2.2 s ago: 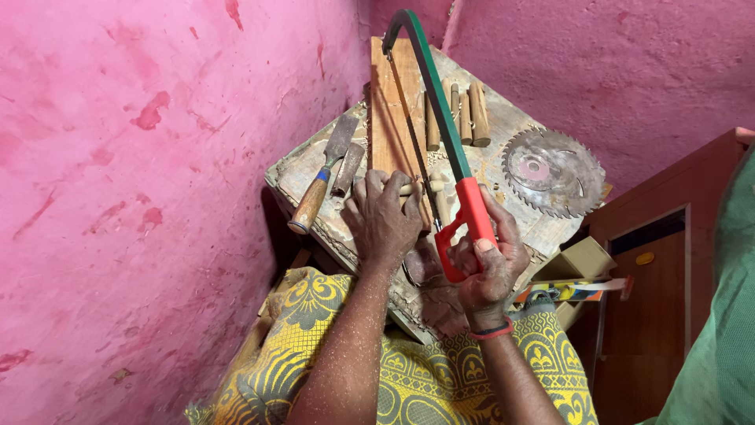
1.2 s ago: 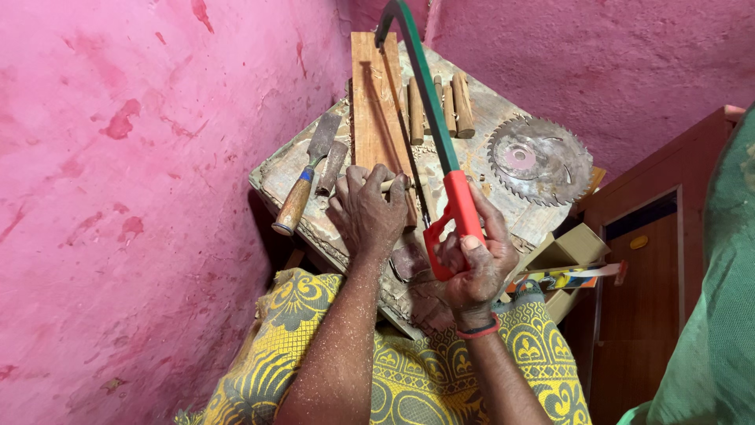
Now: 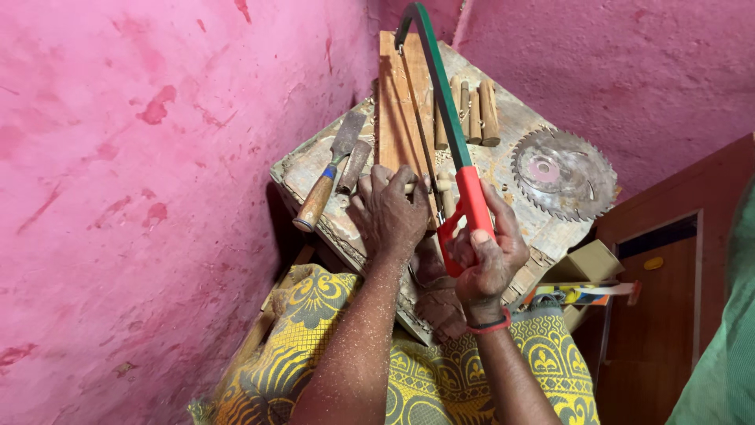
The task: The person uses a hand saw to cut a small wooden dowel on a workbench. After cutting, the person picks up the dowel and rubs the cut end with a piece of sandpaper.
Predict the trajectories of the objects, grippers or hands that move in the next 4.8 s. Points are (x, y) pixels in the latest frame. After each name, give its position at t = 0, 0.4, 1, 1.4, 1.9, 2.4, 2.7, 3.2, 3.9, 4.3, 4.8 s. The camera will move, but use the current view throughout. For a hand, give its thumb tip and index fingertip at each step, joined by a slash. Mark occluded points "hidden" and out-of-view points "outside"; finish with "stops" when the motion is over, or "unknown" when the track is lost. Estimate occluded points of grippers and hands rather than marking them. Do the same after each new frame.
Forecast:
green hacksaw with red handle: (454, 132) (453, 134) (454, 125) (455, 124) (457, 123) (460, 126) (460, 130) (466, 136) (470, 143) (472, 146) (473, 154)
left hand: (424, 184)/(410, 180) (424, 183)/(409, 182) (425, 184)/(412, 180) (424, 184)/(411, 181) (426, 182)/(413, 179) (428, 181)/(415, 183) (430, 179)/(416, 182) (433, 181)/(419, 177) (437, 175)/(422, 179) (436, 174)/(421, 168) (437, 176)/(423, 177)
right hand: (483, 231)/(487, 186) (483, 235)/(486, 189) (478, 218)/(483, 175) (482, 224)/(487, 179) (482, 228)/(487, 180) (481, 229)/(487, 181) (480, 227)/(487, 180) (484, 229)/(490, 179) (486, 222)/(491, 169) stops

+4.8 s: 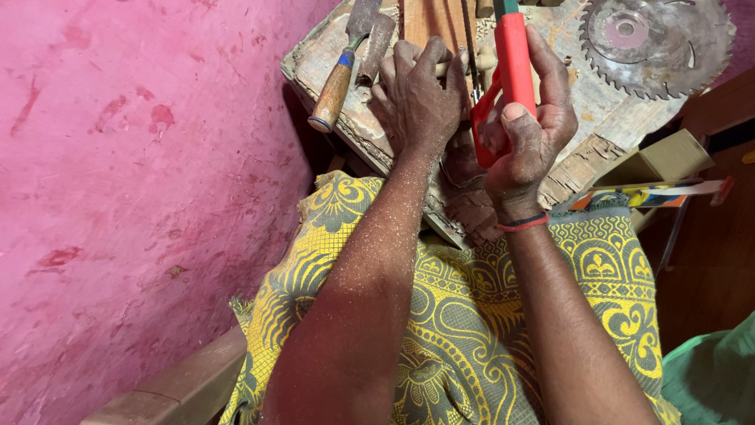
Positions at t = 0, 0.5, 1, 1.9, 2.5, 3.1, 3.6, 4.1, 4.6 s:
green hacksaw with red handle: (507, 9) (506, 2) outside outside outside outside outside outside outside
left hand: (463, 56)/(446, 61) (462, 60)/(446, 65) (461, 62)/(443, 64) (456, 60)/(439, 63) (457, 66)/(440, 62) (457, 76)/(442, 69) (456, 73)/(442, 65) (458, 76)/(444, 66) (456, 68)/(440, 59)
right hand: (516, 110)/(531, 36) (516, 110)/(530, 33) (540, 108)/(540, 48) (533, 124)/(535, 66) (528, 111)/(529, 55) (529, 114)/(532, 59) (527, 119)/(529, 63) (531, 119)/(533, 63) (526, 112)/(529, 56)

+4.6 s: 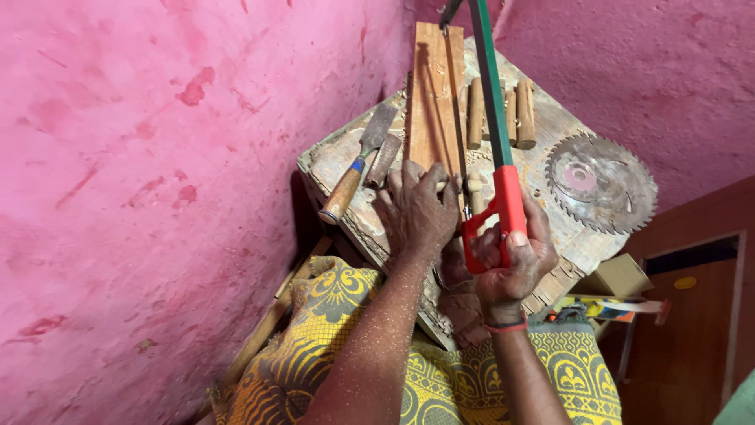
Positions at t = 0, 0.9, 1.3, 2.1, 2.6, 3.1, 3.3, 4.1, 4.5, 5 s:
green hacksaw with red handle: (498, 128) (494, 121) (492, 118) (507, 114) (501, 117) (494, 123) stops
left hand: (456, 182)/(442, 172) (451, 187)/(440, 174) (445, 193)/(442, 173) (443, 194)/(435, 176) (445, 184)/(436, 172) (449, 187)/(440, 176) (450, 188)/(441, 177) (455, 175)/(441, 173) (453, 179)/(443, 179) (455, 184)/(443, 182)
right hand: (522, 232)/(519, 185) (519, 225)/(517, 179) (516, 223)/(515, 177) (535, 229)/(532, 176) (533, 228)/(528, 181) (525, 228)/(522, 182) (524, 229)/(520, 183) (518, 219)/(517, 176) (523, 226)/(515, 184) (522, 220)/(518, 176)

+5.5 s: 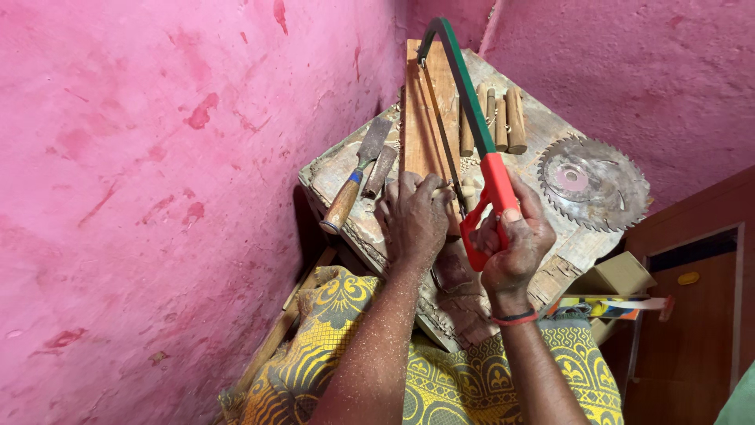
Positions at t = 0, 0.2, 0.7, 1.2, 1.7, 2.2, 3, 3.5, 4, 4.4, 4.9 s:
green hacksaw with red handle: (479, 125) (479, 137) (483, 136) (483, 133) (485, 134) (494, 161) (484, 128) (498, 171) (497, 177) (492, 172) (492, 193)
right hand: (512, 212)/(505, 173) (516, 233)/(513, 191) (519, 233)/(516, 189) (518, 224)/(515, 183) (514, 231)/(513, 187) (527, 260)/(528, 213) (519, 206)/(512, 167) (544, 268)/(533, 223) (535, 279)/(535, 234) (529, 273)/(532, 226) (524, 297)/(526, 249)

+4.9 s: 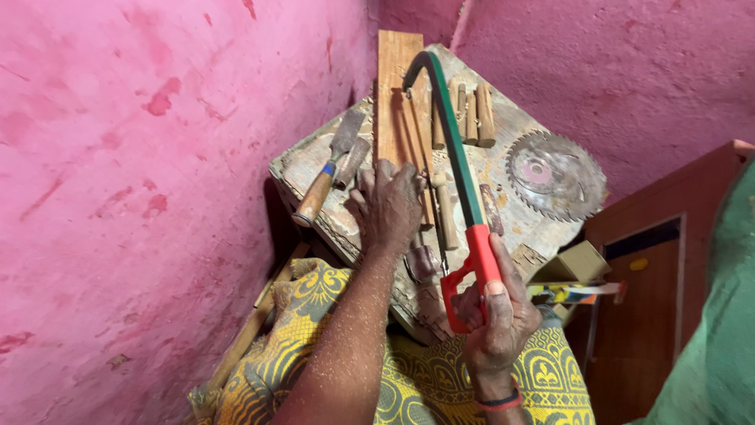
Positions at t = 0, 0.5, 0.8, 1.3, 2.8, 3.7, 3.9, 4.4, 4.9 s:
green hacksaw with red handle: (464, 185) (507, 165) (474, 128) (460, 117) (464, 168) (514, 151) (489, 134) (465, 119) (461, 115)
left hand: (413, 198)/(410, 167) (424, 189)/(412, 176) (419, 188)/(413, 177) (421, 184)/(415, 180) (418, 191)/(417, 178) (426, 188)/(419, 177) stops
right hand: (495, 283)/(496, 238) (541, 289)/(543, 239) (505, 228)/(507, 185) (488, 203)/(490, 167) (489, 261)/(494, 223) (544, 271)/(549, 222) (523, 235)/(523, 194) (492, 203)/(494, 169) (487, 191)/(489, 161)

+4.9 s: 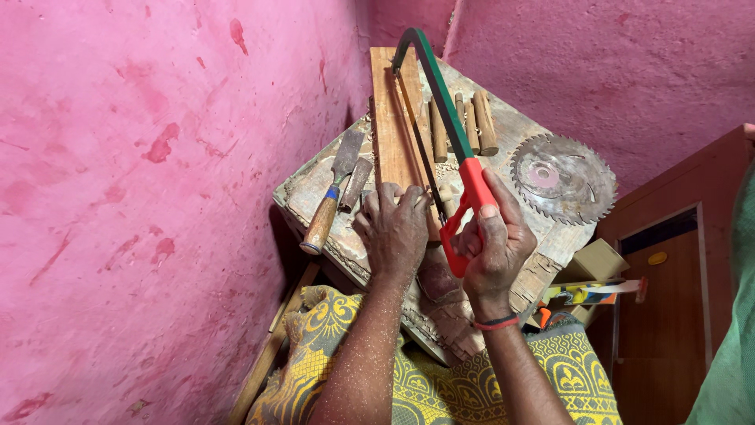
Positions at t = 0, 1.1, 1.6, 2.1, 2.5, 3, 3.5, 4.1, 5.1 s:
green hacksaw with red handle: (455, 131) (469, 199) (489, 211) (485, 211) (486, 221) (539, 211) (511, 130) (469, 144) (464, 139)
right hand: (488, 207)/(488, 174) (507, 291)/(506, 251) (528, 321)/(529, 278) (524, 322)/(526, 276) (524, 334)/(523, 287) (587, 372)/(590, 308) (539, 250)/(541, 200) (496, 245)/(501, 203) (490, 236)/(495, 195)

